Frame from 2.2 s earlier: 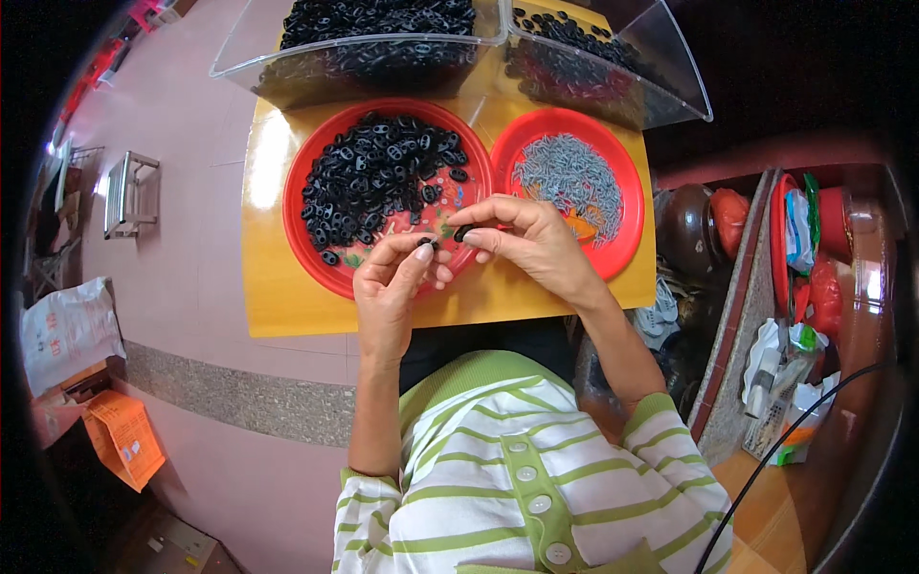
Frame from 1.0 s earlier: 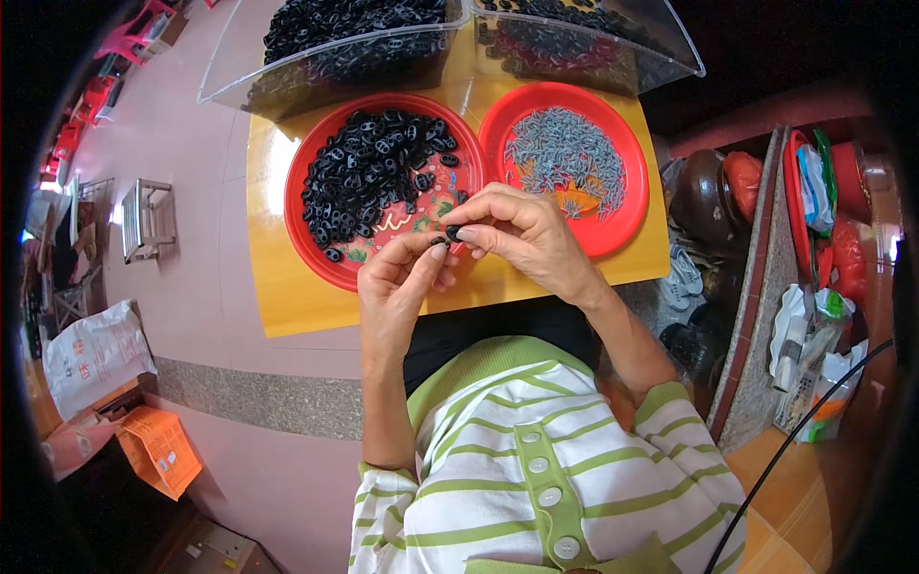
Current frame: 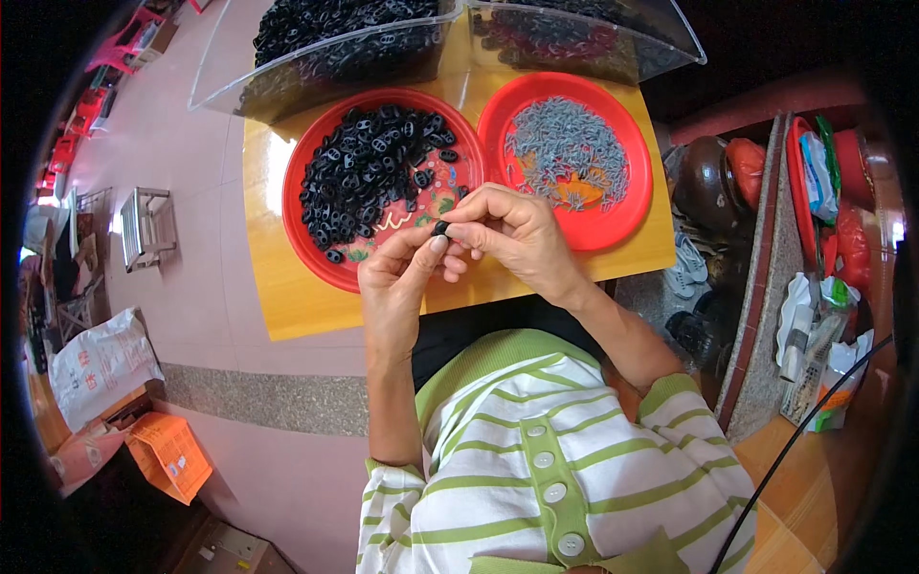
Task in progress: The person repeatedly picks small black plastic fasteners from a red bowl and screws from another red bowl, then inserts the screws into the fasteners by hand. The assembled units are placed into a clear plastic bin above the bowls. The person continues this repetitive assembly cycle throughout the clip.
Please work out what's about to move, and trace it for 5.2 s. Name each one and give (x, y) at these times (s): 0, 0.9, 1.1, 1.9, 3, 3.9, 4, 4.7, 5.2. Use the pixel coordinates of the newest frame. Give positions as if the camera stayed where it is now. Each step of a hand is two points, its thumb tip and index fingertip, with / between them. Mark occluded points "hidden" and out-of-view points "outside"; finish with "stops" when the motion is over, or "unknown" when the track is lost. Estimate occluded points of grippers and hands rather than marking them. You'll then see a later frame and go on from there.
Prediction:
black oval plastic fastener half: (438, 231) (447, 220) (458, 234) (460, 215) hidden hidden hidden hidden hidden
black oval plastic fastener half: (442, 227) (449, 216) (460, 231) (461, 212) hidden hidden hidden hidden hidden
left hand: (438, 240)/(447, 230) (428, 230)/(431, 203) (451, 245)/(448, 214) (435, 232)/(431, 209) (409, 208)/(398, 209) (415, 206)/(404, 202) (417, 209)/(404, 205) (423, 206)/(410, 201) (426, 208)/(417, 196)
right hand: (460, 231)/(452, 227) (458, 241)/(457, 210) (468, 247)/(464, 226) (475, 215)/(471, 198) (519, 178)/(521, 174) (536, 159)/(533, 151) (543, 158)/(538, 150) (571, 150)/(568, 145) (568, 162)/(565, 158)

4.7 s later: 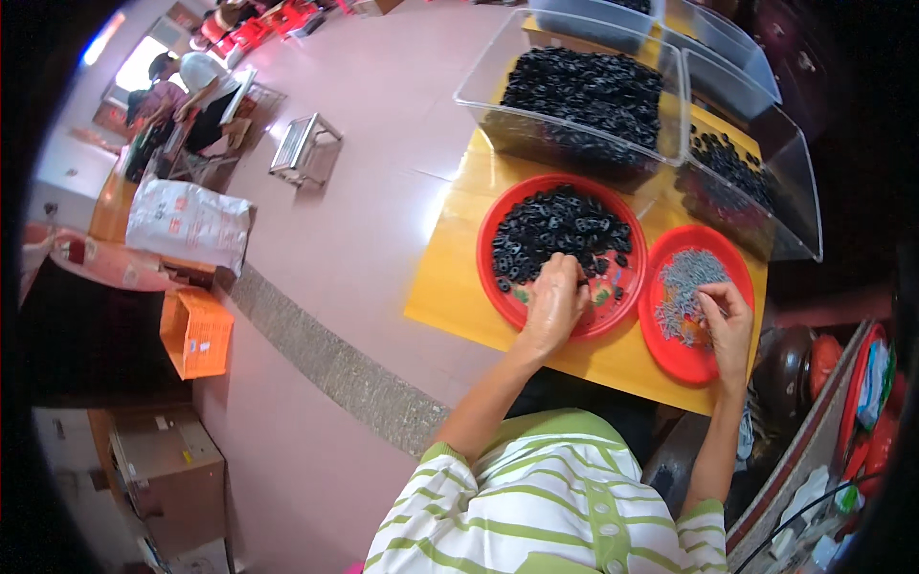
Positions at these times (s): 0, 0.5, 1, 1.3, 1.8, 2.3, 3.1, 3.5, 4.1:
black oval plastic fastener half: hidden hidden (601, 297) (601, 313) (594, 312) (594, 311) (585, 311) stops
left hand: (582, 286)/(576, 277) (585, 289)/(583, 276) (595, 307)/(597, 305) (593, 315)/(602, 308) (587, 313)/(595, 309) (590, 315)/(597, 311) (584, 314)/(590, 311) stops
right hand: (703, 296)/(702, 292) (698, 304)/(697, 301) (644, 313)/(641, 308) (625, 309)/(621, 302) (614, 314)/(609, 307) (609, 318)/(606, 311) (602, 315)/(597, 309) (613, 282)/(612, 275) (603, 274)/(606, 261)

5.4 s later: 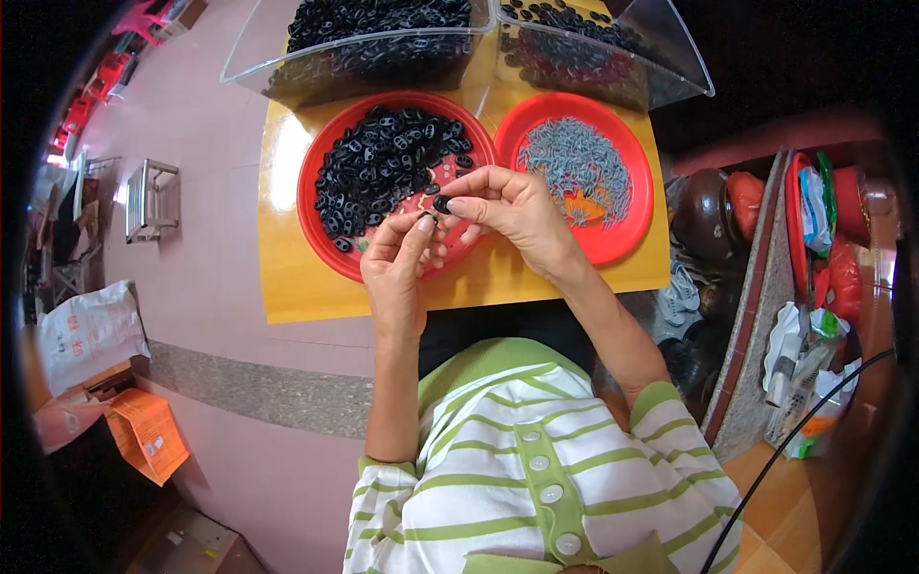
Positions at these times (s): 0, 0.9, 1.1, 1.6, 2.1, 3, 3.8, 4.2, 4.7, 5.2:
black oval plastic fastener half: (429, 217) (428, 214) (427, 212) (427, 210) (428, 209) (440, 207) (448, 221) (450, 230) (454, 244) (548, 115)
black oval plastic fastener half: (442, 204) (440, 201) (439, 199) (438, 197) (437, 196) (445, 202) (450, 216) (451, 227) (455, 241) (548, 113)
left hand: (422, 220)/(427, 216) (421, 219)/(425, 215) (421, 216)/(425, 214) (422, 215)/(424, 212) (423, 214)/(426, 209) (434, 216)/(441, 211) (425, 231)/(427, 202) (430, 239)/(429, 213) (440, 248)/(441, 233) (447, 204)/(447, 184)
right hand: (458, 204)/(448, 192) (459, 200)/(449, 188) (458, 200)/(448, 188) (455, 200)/(445, 188) (454, 199)/(445, 188) (456, 207)/(449, 200) (460, 239)/(457, 208) (468, 246)/(465, 222) (464, 254)/(466, 236) (557, 127)/(555, 113)

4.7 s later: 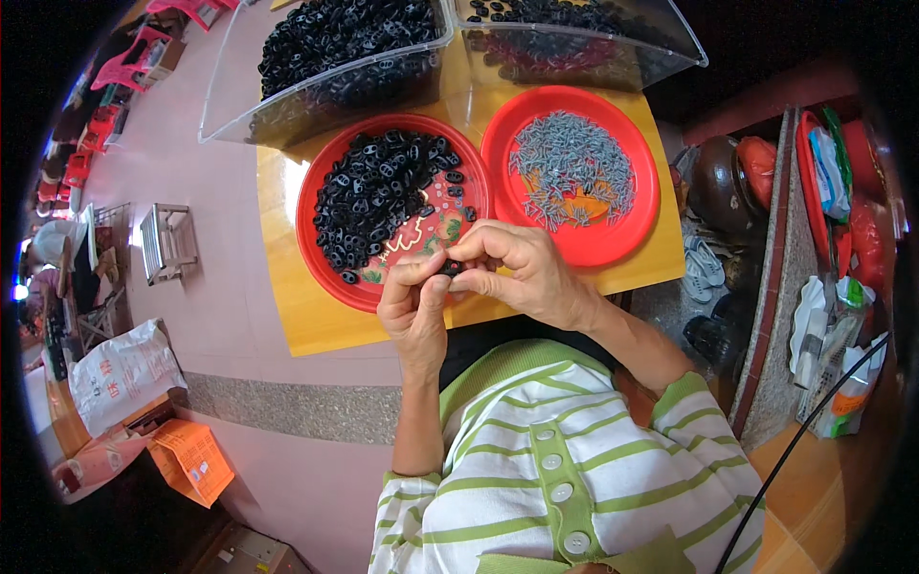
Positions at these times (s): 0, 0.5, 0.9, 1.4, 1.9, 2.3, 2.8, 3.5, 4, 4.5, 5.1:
black oval plastic fastener half: (449, 270) (526, 121) hidden hidden hidden hidden hidden hidden hidden hidden hidden
black oval plastic fastener half: (451, 267) (526, 120) hidden hidden hidden hidden hidden hidden hidden hidden hidden
black oval plastic fastener half: (470, 214) (470, 214) (468, 212) (469, 231) (470, 252) (480, 253) (472, 252) (440, 243) (446, 244) (437, 244) (447, 249)
black oval plastic fastener half: (455, 177) (455, 177) (455, 177) (455, 177) (455, 177) (455, 177) (455, 177) (455, 177) (452, 178) (449, 205) (457, 232)
small silver screw: hidden hidden hidden hidden (528, 194) (492, 241) (474, 244) hidden hidden hidden hidden
left hand: (437, 275)/(437, 260) (441, 227)/(438, 206) (466, 227)/(462, 207) (462, 224)/(458, 214) (472, 258)/(471, 245) (473, 257)/(484, 246) (466, 256)/(477, 248) (439, 247)/(447, 240) (444, 249)/(452, 241) (437, 248)/(444, 241) (442, 253)/(447, 245)
right hand: (460, 281)/(460, 262) (537, 134)/(533, 118) (615, 19)/(619, 4) (534, 213)/(531, 204) (542, 195)/(545, 192) (512, 235)/(505, 227) (489, 242)/(484, 237) (470, 205)/(467, 202) (460, 183)/(462, 171) (466, 211)/(458, 194) (475, 235)/(463, 219)

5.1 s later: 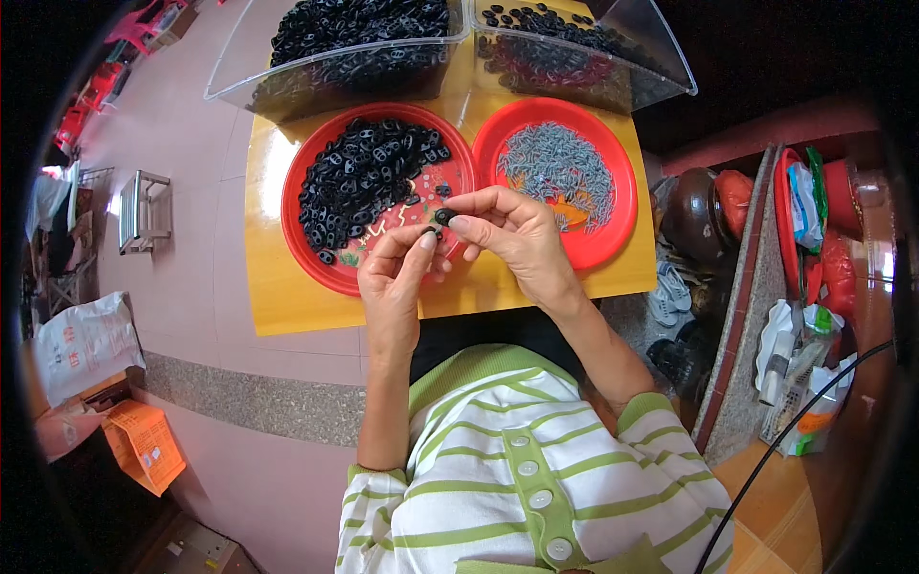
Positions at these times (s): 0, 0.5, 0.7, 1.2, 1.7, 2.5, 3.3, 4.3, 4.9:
black oval plastic fastener half: (432, 232) (429, 231) (430, 230) (429, 227) (431, 233) (436, 248) (454, 210) hidden hidden
black oval plastic fastener half: (445, 217) (442, 218) (443, 217) (439, 219) (435, 228) (437, 245) (456, 206) hidden hidden
black oval plastic fastener half: (442, 189) (442, 189) (442, 189) (442, 189) (442, 189) (442, 189) (442, 189) (443, 189) (446, 219)
left hand: (426, 238)/(432, 231) (426, 237)/(432, 227) (428, 238)/(433, 223) (427, 237)/(433, 220) (423, 240)/(435, 232) (424, 256)/(424, 234) (431, 227)/(430, 199) (440, 200)/(436, 191) (444, 229)/(444, 207)
right hand: (461, 222)/(451, 206) (457, 225)/(448, 212) (459, 224)/(450, 210) (454, 227)/(446, 214) (447, 239)/(441, 226) (446, 261)/(443, 239) (473, 212)/(465, 198) (511, 197)/(519, 192) (511, 194)/(515, 189)

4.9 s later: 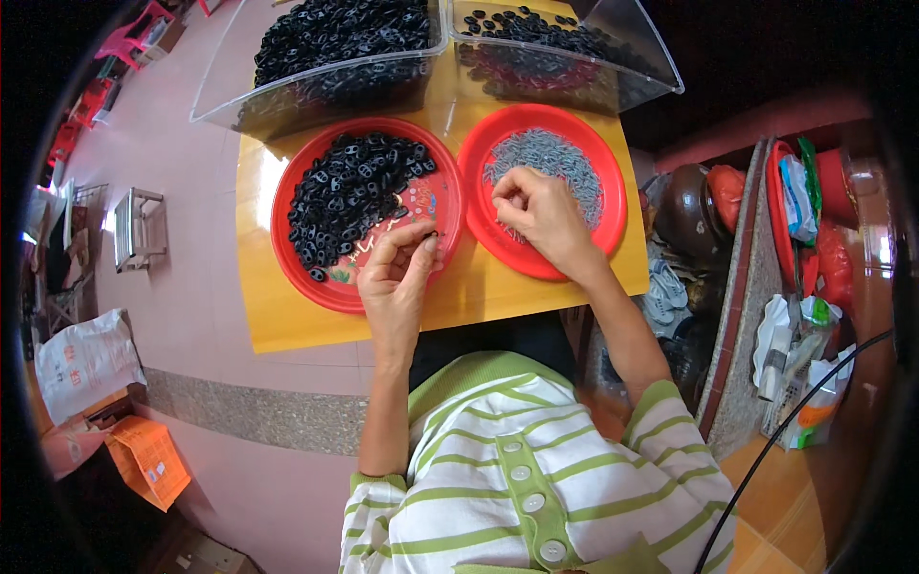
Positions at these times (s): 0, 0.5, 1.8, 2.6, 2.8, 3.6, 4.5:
black oval plastic fastener half: (432, 234) hidden hidden (429, 254) (428, 259) (427, 263) (406, 259)
small silver screw: hidden (488, 208) (480, 235) (438, 247) (429, 251) (431, 260) hidden
left hand: (431, 243)/(430, 222) (488, 225)/(483, 210) (473, 239)/(473, 237) (421, 259)/(432, 245) (417, 265)/(428, 252) (421, 267)/(430, 261) (402, 262)/(408, 259)
right hand: (497, 204)/(501, 199) (505, 202)/(496, 198) (495, 234)/(485, 231) (452, 241)/(446, 237) (447, 247)/(442, 242) (443, 260)/(437, 258) (421, 242)/(414, 238)

